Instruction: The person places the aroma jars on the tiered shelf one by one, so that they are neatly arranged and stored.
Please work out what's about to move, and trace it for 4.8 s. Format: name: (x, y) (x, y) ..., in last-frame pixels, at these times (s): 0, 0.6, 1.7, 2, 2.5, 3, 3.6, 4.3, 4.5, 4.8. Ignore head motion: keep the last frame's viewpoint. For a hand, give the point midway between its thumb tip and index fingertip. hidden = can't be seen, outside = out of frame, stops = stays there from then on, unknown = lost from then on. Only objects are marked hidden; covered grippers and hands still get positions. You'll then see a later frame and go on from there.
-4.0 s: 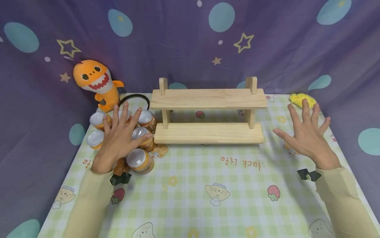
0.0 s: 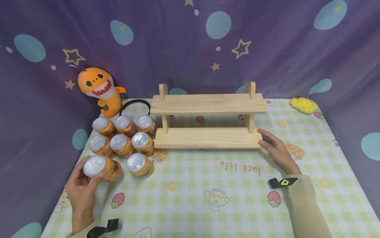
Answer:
orange aroma jar with silver lid: (102, 169) (103, 152) (149, 124) (161, 118) (177, 109) (194, 101) (213, 96) (230, 93) (233, 93) (236, 94)
left hand: (93, 164) (93, 148) (141, 116) (153, 110) (171, 100) (188, 91) (209, 86) (227, 83) (231, 82) (235, 83)

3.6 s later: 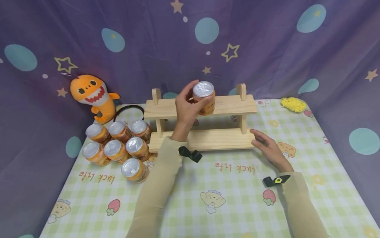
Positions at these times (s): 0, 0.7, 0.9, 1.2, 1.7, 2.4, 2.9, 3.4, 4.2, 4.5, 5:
orange aroma jar with silver lid: (204, 98) (221, 95) (224, 94) (227, 95) (233, 94) stops
left hand: (200, 89) (218, 86) (221, 85) (225, 85) (231, 84) (232, 83) (226, 84) (209, 89) (187, 106) (179, 112) (166, 122)

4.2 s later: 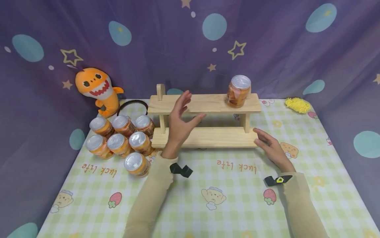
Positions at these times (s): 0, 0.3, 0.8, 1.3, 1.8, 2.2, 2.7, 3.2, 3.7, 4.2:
left hand: (192, 102) (184, 108) (171, 117) (154, 125) (137, 133) (124, 139) (118, 150) (125, 158) (129, 162) (130, 161)

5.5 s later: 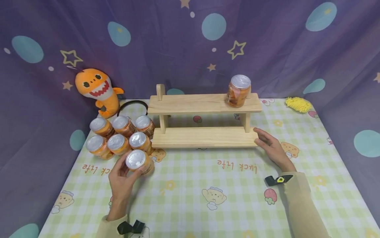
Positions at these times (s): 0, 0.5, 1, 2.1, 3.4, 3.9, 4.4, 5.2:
orange aroma jar with silver lid: (140, 163) (145, 156) (149, 147) (168, 121) (197, 94) (205, 92) (210, 91) (212, 91)
left hand: (133, 160) (138, 153) (142, 142) (162, 113) (193, 85) (201, 83) (206, 82) (208, 82)

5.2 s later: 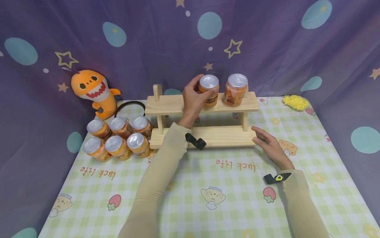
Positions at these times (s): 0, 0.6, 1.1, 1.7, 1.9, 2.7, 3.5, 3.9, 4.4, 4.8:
left hand: (205, 82) (206, 81) (205, 81) (192, 83) (186, 87) (156, 99) (116, 113) (92, 119) (74, 130) (75, 136)

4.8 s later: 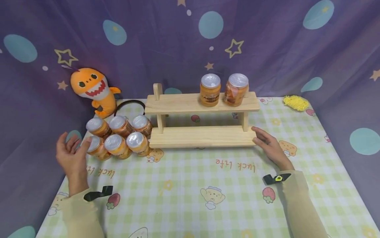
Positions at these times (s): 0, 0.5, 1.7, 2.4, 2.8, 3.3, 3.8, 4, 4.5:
orange aroma jar with silver lid: (97, 148) (97, 148) (97, 148) (94, 149) (89, 148) (87, 143) (86, 138) (89, 135) (102, 123)
left hand: (74, 135) (83, 140) (89, 143) (85, 143) (79, 142) (75, 136) (75, 131) (77, 127) (89, 115)

